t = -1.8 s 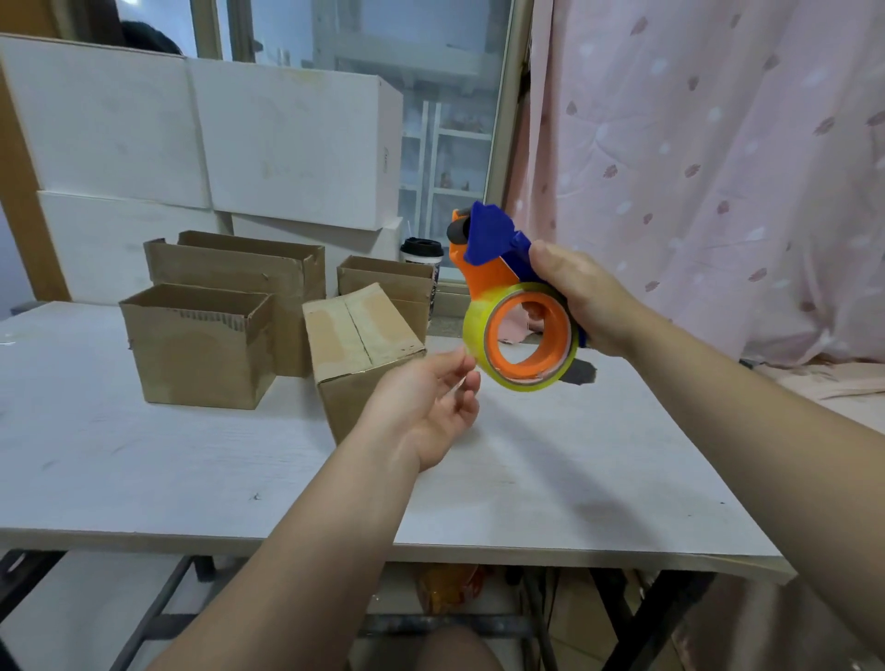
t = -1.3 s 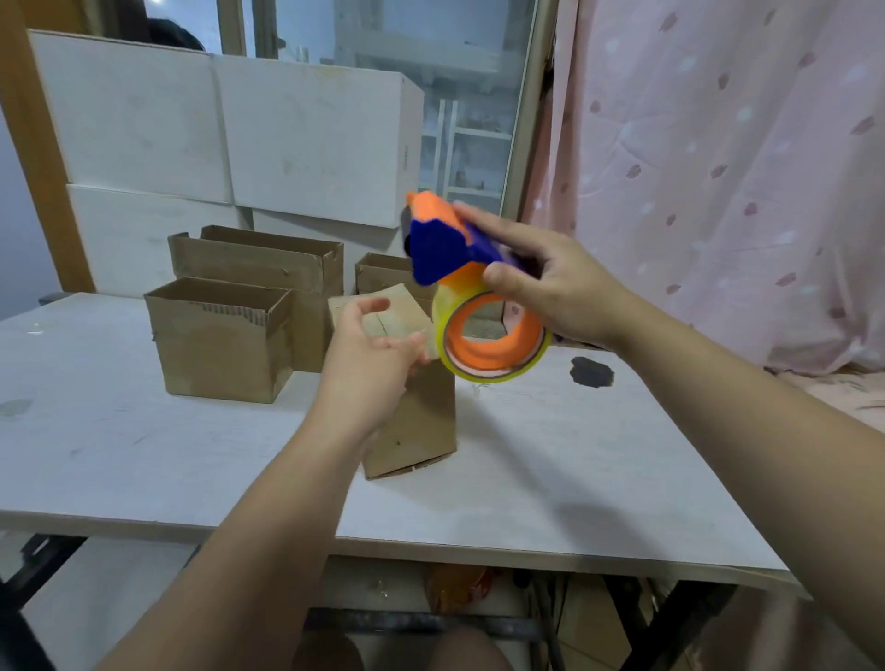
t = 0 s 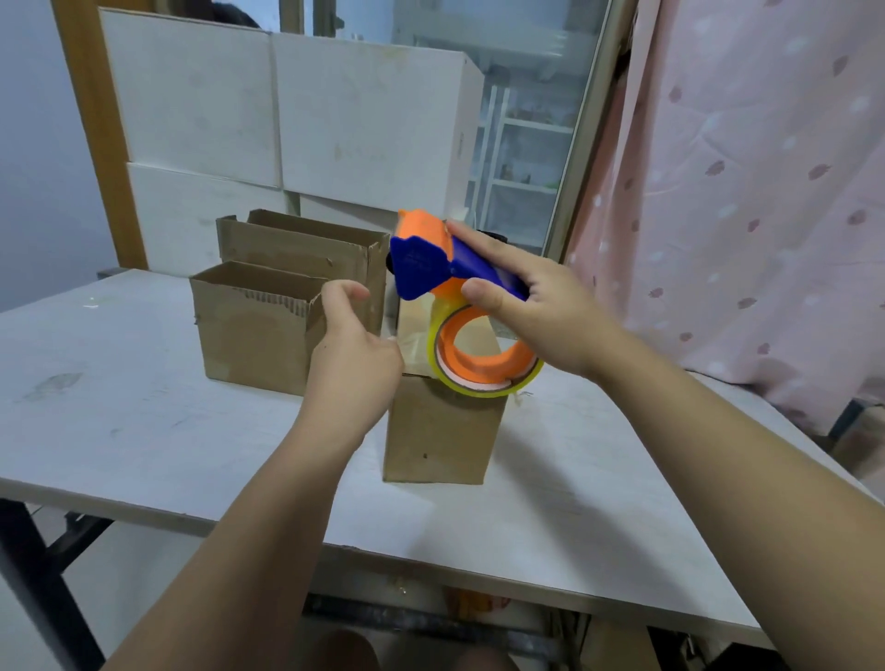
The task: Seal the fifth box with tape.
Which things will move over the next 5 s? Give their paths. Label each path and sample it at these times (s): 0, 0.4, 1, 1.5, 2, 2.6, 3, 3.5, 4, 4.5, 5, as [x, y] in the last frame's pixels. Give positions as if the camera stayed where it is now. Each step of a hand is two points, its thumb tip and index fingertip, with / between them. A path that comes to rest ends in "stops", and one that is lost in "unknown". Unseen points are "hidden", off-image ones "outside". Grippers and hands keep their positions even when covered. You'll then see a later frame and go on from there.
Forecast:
blue and orange tape dispenser with yellow tape: [470, 303] [479, 294] [474, 296] [471, 295] [468, 295] [471, 293] [451, 289] [514, 305] [511, 310] [508, 311] [556, 337]
left hand: [385, 340]/[368, 286] [380, 344]/[360, 308] [383, 337]/[372, 317] [393, 345]/[381, 324] [388, 364]/[393, 370] [428, 378]/[414, 328] [399, 373]/[399, 362] [409, 355]/[411, 346] [455, 391]/[443, 340] [448, 365]/[452, 360] [446, 377]/[454, 358]
right hand: [458, 273]/[447, 213] [514, 263]/[506, 220] [505, 284]/[533, 225] [500, 280]/[530, 224] [491, 278]/[524, 224] [492, 280]/[523, 226] [448, 262]/[463, 195] [509, 293]/[504, 213] [499, 295]/[490, 222] [494, 299]/[474, 226] [540, 335]/[493, 261]

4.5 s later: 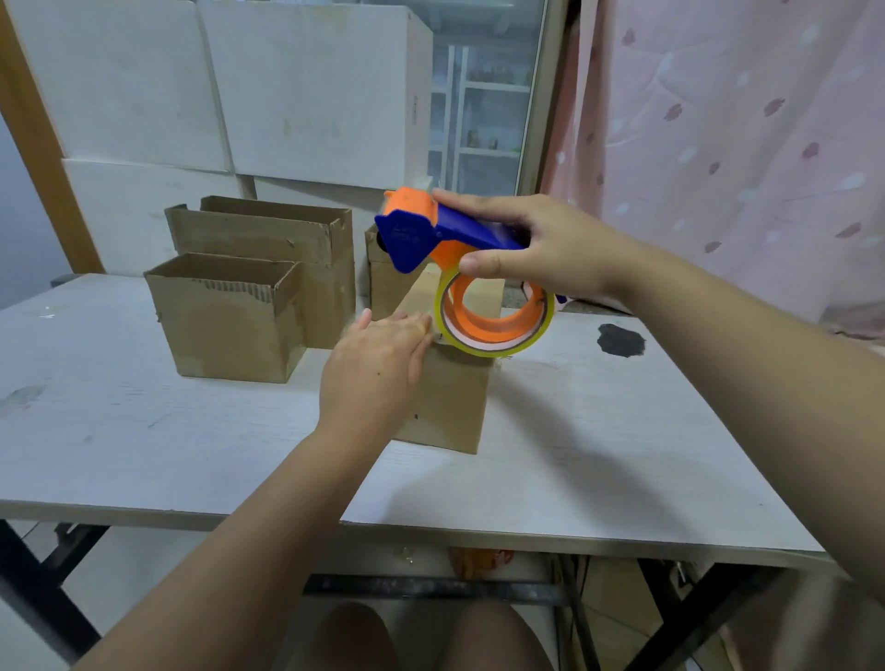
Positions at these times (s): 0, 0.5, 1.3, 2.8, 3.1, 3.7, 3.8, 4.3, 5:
blue and orange tape dispenser with yellow tape: [470, 271] [512, 297] [550, 342] [545, 351] [555, 382] [589, 397] [583, 397] [591, 373] [571, 427]
closed brown cardboard box: [442, 367] [442, 367] [452, 358] [429, 350] [432, 351] [433, 354] [432, 355] [426, 345] [434, 336]
left hand: [419, 333]/[425, 329] [419, 346]/[425, 327] [423, 352]/[428, 335] [438, 344]/[440, 331] [437, 342]/[439, 331] [434, 360]/[439, 327] [435, 363]/[438, 328] [476, 389]/[457, 336] [478, 441]/[459, 405]
right hand: [453, 259]/[427, 187] [501, 291]/[450, 221] [536, 346]/[520, 260] [543, 362]/[548, 279] [533, 397]/[526, 312] [561, 402]/[541, 324] [554, 403]/[531, 328] [518, 361]/[484, 314] [532, 403]/[505, 397]

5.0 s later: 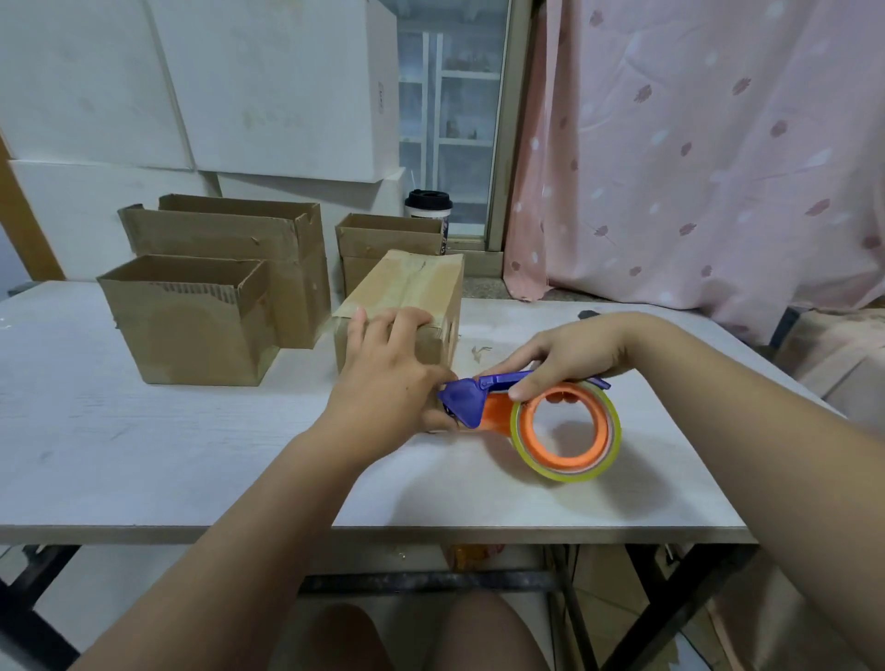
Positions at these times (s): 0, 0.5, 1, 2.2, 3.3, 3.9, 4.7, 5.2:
blue and orange tape dispenser with yellow tape: [536, 419] [542, 441] [553, 421] stops
closed brown cardboard box: [401, 332] [411, 333] [409, 333] [401, 336] [389, 342] stops
left hand: [455, 436]/[434, 401] [443, 394]/[422, 398] [408, 366]/[446, 310] [412, 317]/[434, 279] [328, 334]/[341, 307] [342, 339]/[342, 326] [365, 347]/[365, 316] [370, 317]/[386, 302]
right hand: [508, 395]/[481, 390] [515, 408]/[530, 431] [532, 384]/[547, 402] [449, 384]/[441, 309] [449, 335]/[421, 309] [431, 337]/[422, 309] [404, 354]/[415, 319] [413, 323]/[416, 321]

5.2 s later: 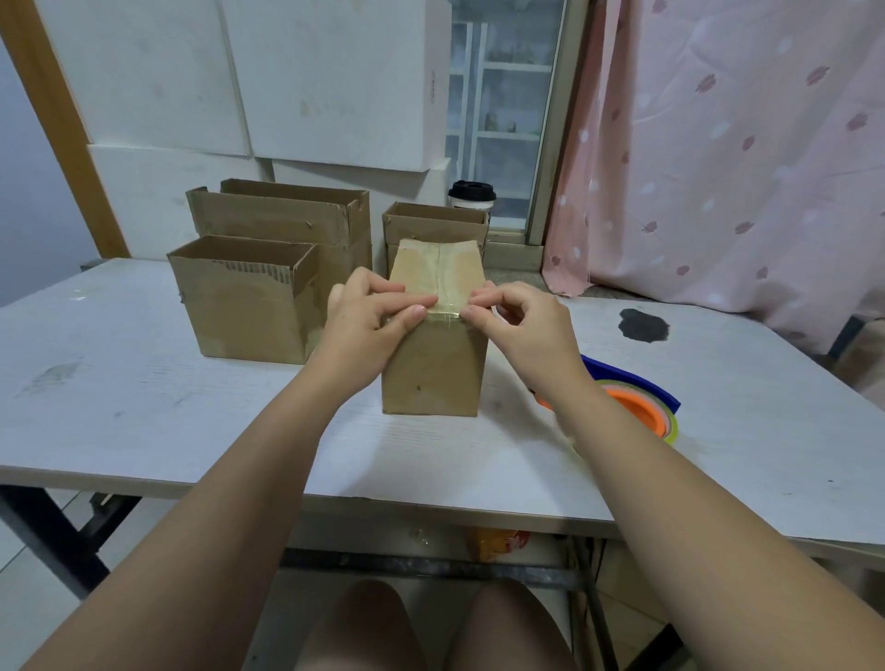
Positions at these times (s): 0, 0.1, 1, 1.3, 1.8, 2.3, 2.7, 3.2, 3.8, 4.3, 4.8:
blue and orange tape dispenser with yellow tape: [626, 404] [626, 404] [626, 404] [626, 404] [626, 404] [626, 404] [626, 404] [608, 409] [609, 406] [604, 396] [627, 383]
closed brown cardboard box: [436, 329] [436, 329] [432, 329] [433, 330] [423, 331] [401, 341] [389, 368] [408, 351] [428, 370] [428, 360] [428, 360]
left hand: [420, 301]/[434, 288] [417, 305]/[436, 289] [389, 309]/[419, 292] [384, 310]/[418, 289] [399, 339]/[403, 294] [363, 301]/[366, 283] [356, 344]/[350, 323] [409, 283]/[404, 270] [409, 323]/[417, 315] [547, 411]/[577, 446] [554, 379]/[583, 410]
right hand: [460, 310]/[465, 308] [464, 319]/[466, 304] [446, 309]/[438, 295] [454, 313]/[441, 297] [455, 314]/[441, 308] [474, 328]/[451, 319] [501, 293]/[486, 301] [612, 384]/[583, 367] [615, 404]/[615, 404] [614, 393]/[620, 392] [646, 371]/[627, 369]

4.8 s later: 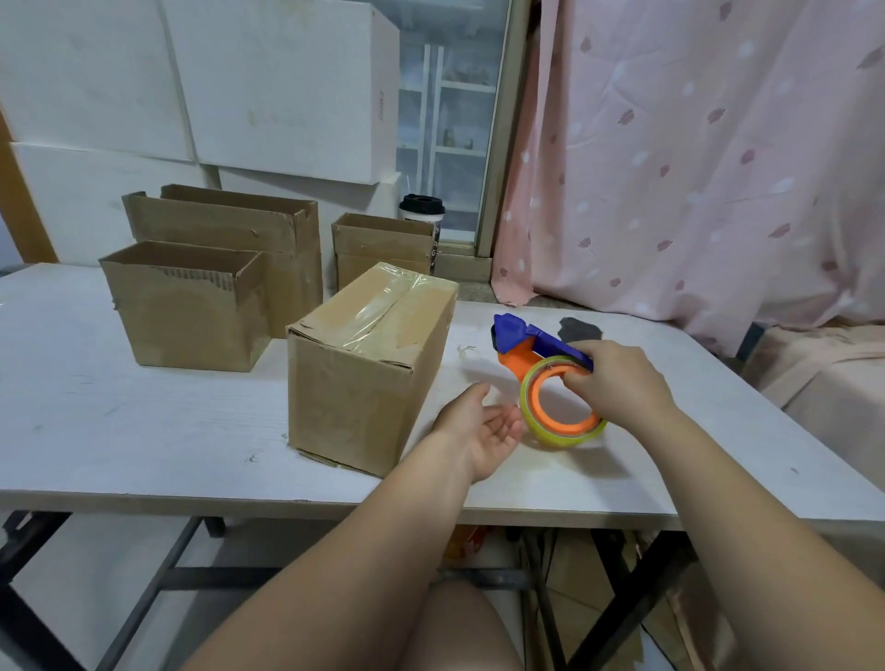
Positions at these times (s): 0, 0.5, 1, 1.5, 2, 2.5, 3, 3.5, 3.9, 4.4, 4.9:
blue and orange tape dispenser with yellow tape: [549, 382] [543, 392] [565, 305] [365, 251] [383, 239] [401, 242] [408, 242] [381, 241] [368, 239] [359, 244] [347, 239]
left hand: [492, 381]/[518, 409] [498, 398]/[505, 403] [492, 284]/[514, 317] [316, 273]/[339, 304] [308, 288]/[343, 300] [325, 289]/[352, 303] [329, 277]/[348, 314] [316, 295]/[312, 341] [320, 309]/[315, 344] [323, 316]/[320, 342] [309, 367]/[303, 362]
right hand: [573, 373]/[557, 371] [540, 401]/[545, 344] [571, 342]/[607, 243] [380, 285]/[424, 201] [393, 251]/[421, 209] [416, 263]/[443, 184] [411, 288]/[451, 198] [400, 280]/[427, 200] [401, 264]/[418, 190] [385, 263]/[404, 190] [392, 248]/[406, 182]

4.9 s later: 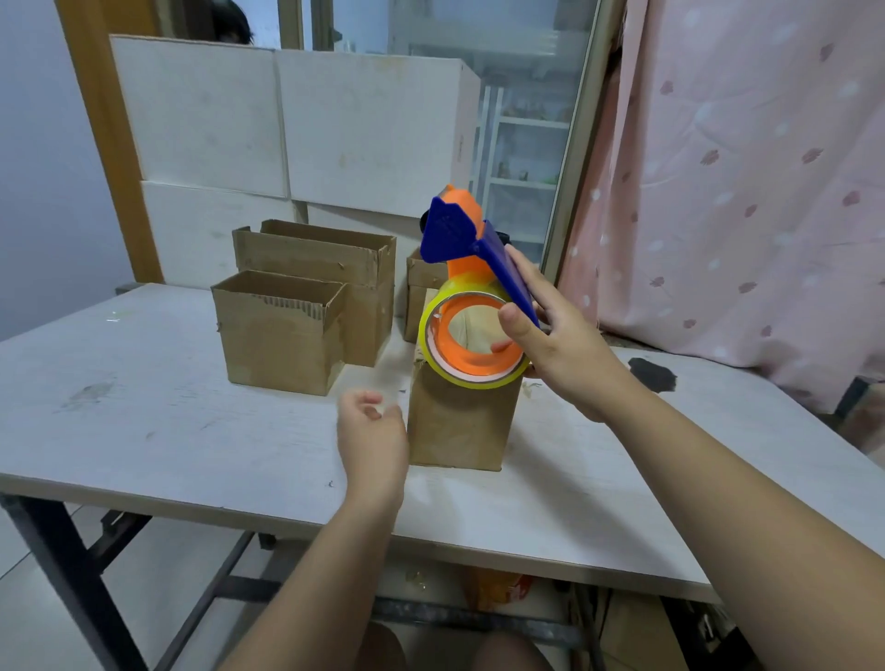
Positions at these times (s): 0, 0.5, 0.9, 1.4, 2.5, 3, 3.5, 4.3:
blue and orange tape dispenser with yellow tape: [473, 292] [474, 292] [462, 298] [510, 305] [571, 325] [573, 335] [577, 346] [549, 356]
closed brown cardboard box: [462, 397] [462, 397] [462, 397] [462, 397] [501, 355] [504, 360] [503, 360] [494, 351]
left hand: [390, 397]/[385, 393] [447, 372]/[429, 329] [426, 348]/[429, 355] [430, 379]/[431, 344] [435, 383]/[435, 351] [433, 377]/[435, 350] [428, 382]/[435, 352] [482, 402]/[460, 352]
right hand: [503, 298]/[504, 229] [493, 302]/[502, 232] [470, 307]/[462, 231] [522, 321]/[516, 245] [595, 352]/[578, 280] [601, 349]/[585, 289] [607, 357]/[582, 308] [583, 335]/[562, 323]

